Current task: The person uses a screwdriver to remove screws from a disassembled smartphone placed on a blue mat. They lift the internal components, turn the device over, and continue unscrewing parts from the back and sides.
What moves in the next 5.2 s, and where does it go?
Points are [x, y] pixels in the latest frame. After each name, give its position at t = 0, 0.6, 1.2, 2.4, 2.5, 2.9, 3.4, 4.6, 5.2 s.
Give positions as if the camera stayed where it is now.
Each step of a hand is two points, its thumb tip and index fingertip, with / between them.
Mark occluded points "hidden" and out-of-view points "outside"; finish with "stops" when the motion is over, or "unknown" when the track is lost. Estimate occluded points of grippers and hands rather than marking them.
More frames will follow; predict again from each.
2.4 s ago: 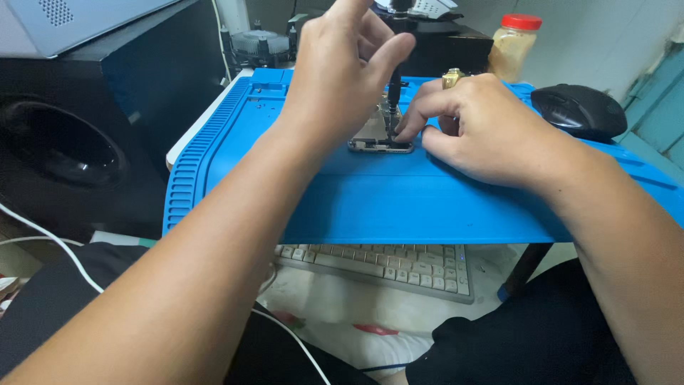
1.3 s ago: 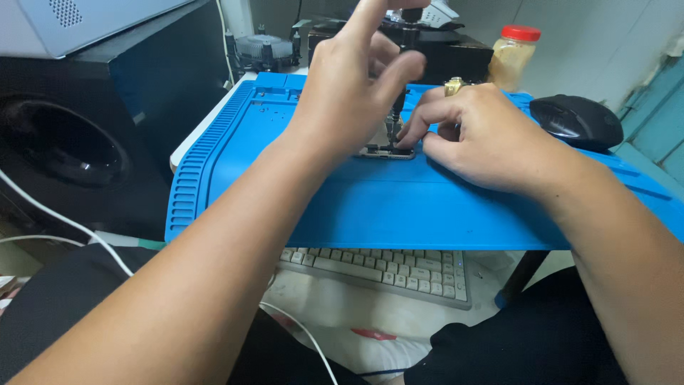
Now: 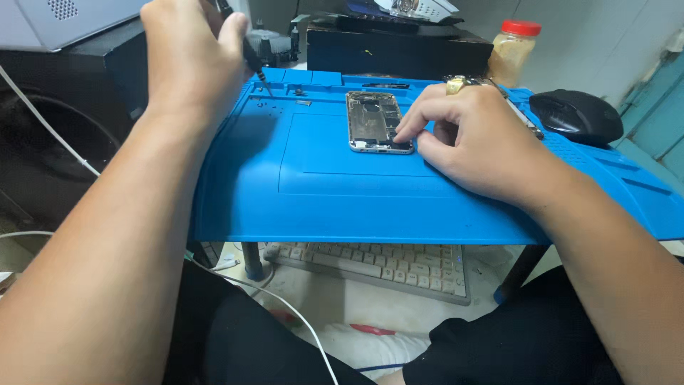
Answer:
black precision screwdriver: [245, 47] [244, 65] [318, 53] [366, 73] [366, 73] [367, 70] [394, 76] [435, 81] [436, 80]
opened silver smartphone: [377, 122] [378, 123] [378, 123] [378, 123] [378, 123] [378, 123] [386, 127] [403, 143] [404, 145]
left hand: [247, 9]/[227, 37] [236, 31]/[214, 16] [301, 26]/outside [359, 55]/[336, 19] [358, 53]/[336, 18] [358, 51]/[337, 13] [394, 57]/[385, 2] [440, 58]/[462, 2] [434, 68]/outside
right hand: [421, 137]/[397, 150] [425, 130]/[400, 135] [400, 131]/[403, 129] [401, 128]/[415, 134] [402, 129]/[414, 134] [397, 141]/[406, 137] [412, 132]/[404, 132] [414, 138]/[405, 138] [418, 137]/[406, 134]

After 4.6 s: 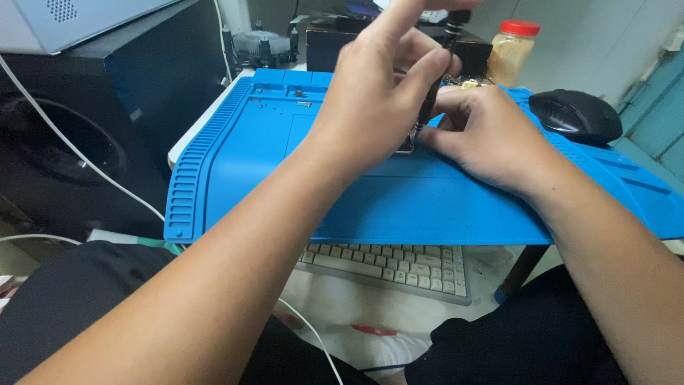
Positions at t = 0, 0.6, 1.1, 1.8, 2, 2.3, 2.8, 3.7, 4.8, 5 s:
black precision screwdriver: [436, 81] [437, 80] [434, 76] [437, 76] [341, 64] [247, 52] [249, 63] [351, 71] stops
opened silver smartphone: [404, 143] [405, 145] [403, 144] [402, 142] [382, 122] stops
left hand: [441, 58]/[464, 2] [436, 68]/outside [446, 67]/[465, 3] [441, 72]/[470, 4] [405, 37]/[387, 38] [241, 16]/[224, 38] [243, 38]/[215, 14] [341, 49]/[313, 19] [347, 51]/[320, 15] [346, 47]/[319, 13]
right hand: [415, 138]/[407, 138] [419, 136]/[407, 134] [417, 135]/[415, 139] [420, 136]/[412, 137] [412, 130]/[405, 132] [412, 130]/[402, 134] [411, 128]/[405, 133] [384, 125]/[394, 126] [386, 126]/[397, 128] [382, 135]/[390, 118]

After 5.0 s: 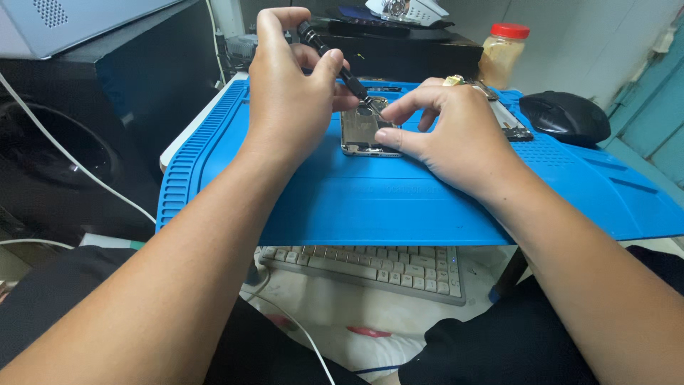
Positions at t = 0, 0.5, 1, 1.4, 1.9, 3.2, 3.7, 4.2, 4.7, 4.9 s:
black precision screwdriver: [344, 74] [267, 39] [290, 52] [317, 72] [320, 77] [322, 72] [324, 73] [241, 56] [259, 56] [260, 58]
opened silver smartphone: [368, 126] [359, 124] [387, 146] [389, 142] [387, 143] stops
left hand: [338, 51]/[310, 18] [255, 11]/[231, 11] [290, 19]/[264, 24] [319, 39]/[297, 36] [323, 46]/[304, 40] [325, 39]/outside [332, 36]/outside [238, 21]/[223, 39] [251, 19]/[230, 34] [257, 21]/[241, 32]
right hand: [375, 138]/[383, 121] [339, 127]/[379, 98] [399, 165]/[379, 131] [363, 148]/[345, 134] [361, 148]/[344, 136] [361, 146]/[343, 138] [361, 147]/[344, 138] [364, 148]/[344, 134] [367, 134]/[356, 125] [378, 127]/[369, 120]

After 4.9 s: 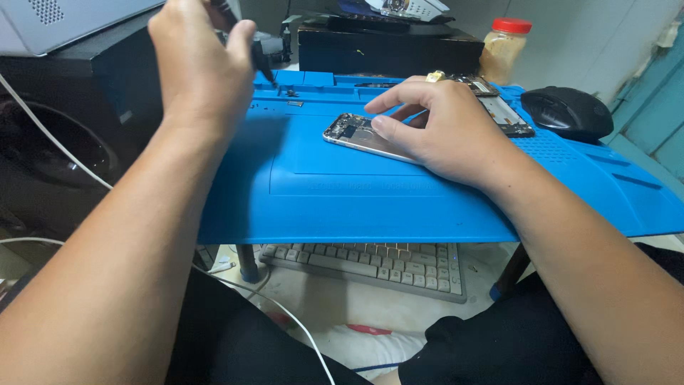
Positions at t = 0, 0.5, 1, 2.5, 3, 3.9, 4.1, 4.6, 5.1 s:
black precision screwdriver: [256, 53] [254, 53] [334, 69] [313, 63] [320, 59] [304, 52] [305, 64] [311, 70] [321, 66]
left hand: [252, 16]/[236, 27] [248, 15]/[232, 29] [329, 44]/[305, 17] [316, 15]/[296, 28] [314, 4]/[304, 23] outside/[288, 32] outside/[297, 22] [313, 17]/[304, 25] [329, 31]/[310, 20]
right hand: [375, 122]/[367, 116] [379, 125]/[367, 118] [374, 128]/[380, 122] [375, 151]/[375, 111] [386, 164]/[383, 95] [385, 168]/[381, 103] [385, 167]/[380, 122] [381, 164]/[367, 135] [381, 164]/[366, 134]

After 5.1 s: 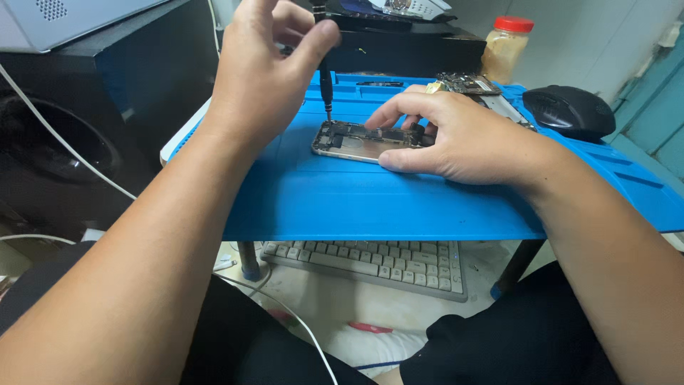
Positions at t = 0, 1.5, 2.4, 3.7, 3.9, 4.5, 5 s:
black precision screwdriver: [324, 63] [323, 24] [317, 64] [203, 8] [210, 6] [225, 8] [274, 34]
opened silver smartphone: [377, 143] [363, 128] [363, 139] [377, 103] [374, 111] [371, 119] [390, 85]
left hand: [332, 28]/[313, 17] outside [319, 45]/outside [203, 5]/outside [211, 4]/outside [234, 6]/outside [320, 33]/[318, 50]
right hand: [383, 161]/[369, 132] [362, 146]/[353, 111] [360, 158]/[356, 125] [371, 144]/[373, 79] [366, 146]/[373, 90] [363, 149]/[371, 98] [371, 130]/[399, 57]

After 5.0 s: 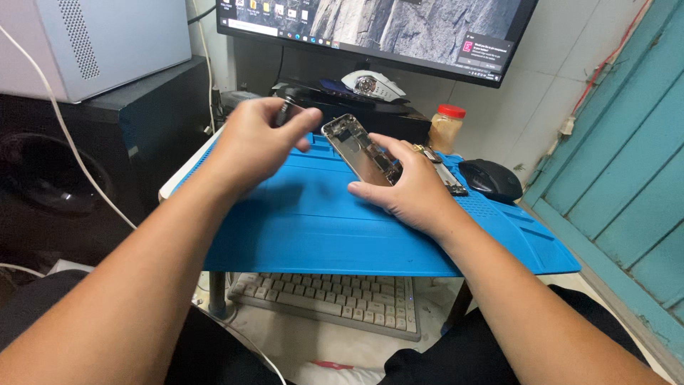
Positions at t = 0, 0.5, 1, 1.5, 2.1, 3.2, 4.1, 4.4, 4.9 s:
black precision screwdriver: [282, 113] [215, 90] [184, 86] [276, 131] [279, 134] [282, 117] [317, 97] [321, 99] [314, 96]
opened silver smartphone: [363, 154] [354, 159] [328, 138] [345, 143] [348, 150] [350, 145] [334, 160] stops
left hand: [317, 117]/[312, 126] [235, 92]/[249, 95] [195, 79]/[218, 81] [272, 145]/[263, 139] [273, 145]/[263, 140] [292, 128]/[292, 121] [332, 107]/[337, 109] [341, 105]/[335, 111] [328, 113]/[337, 113]
right hand: [349, 186]/[370, 134] [349, 187]/[364, 144] [330, 156]/[327, 128] [342, 164]/[353, 124] [340, 173]/[354, 132] [341, 174]/[362, 130] [338, 193]/[343, 135] stops

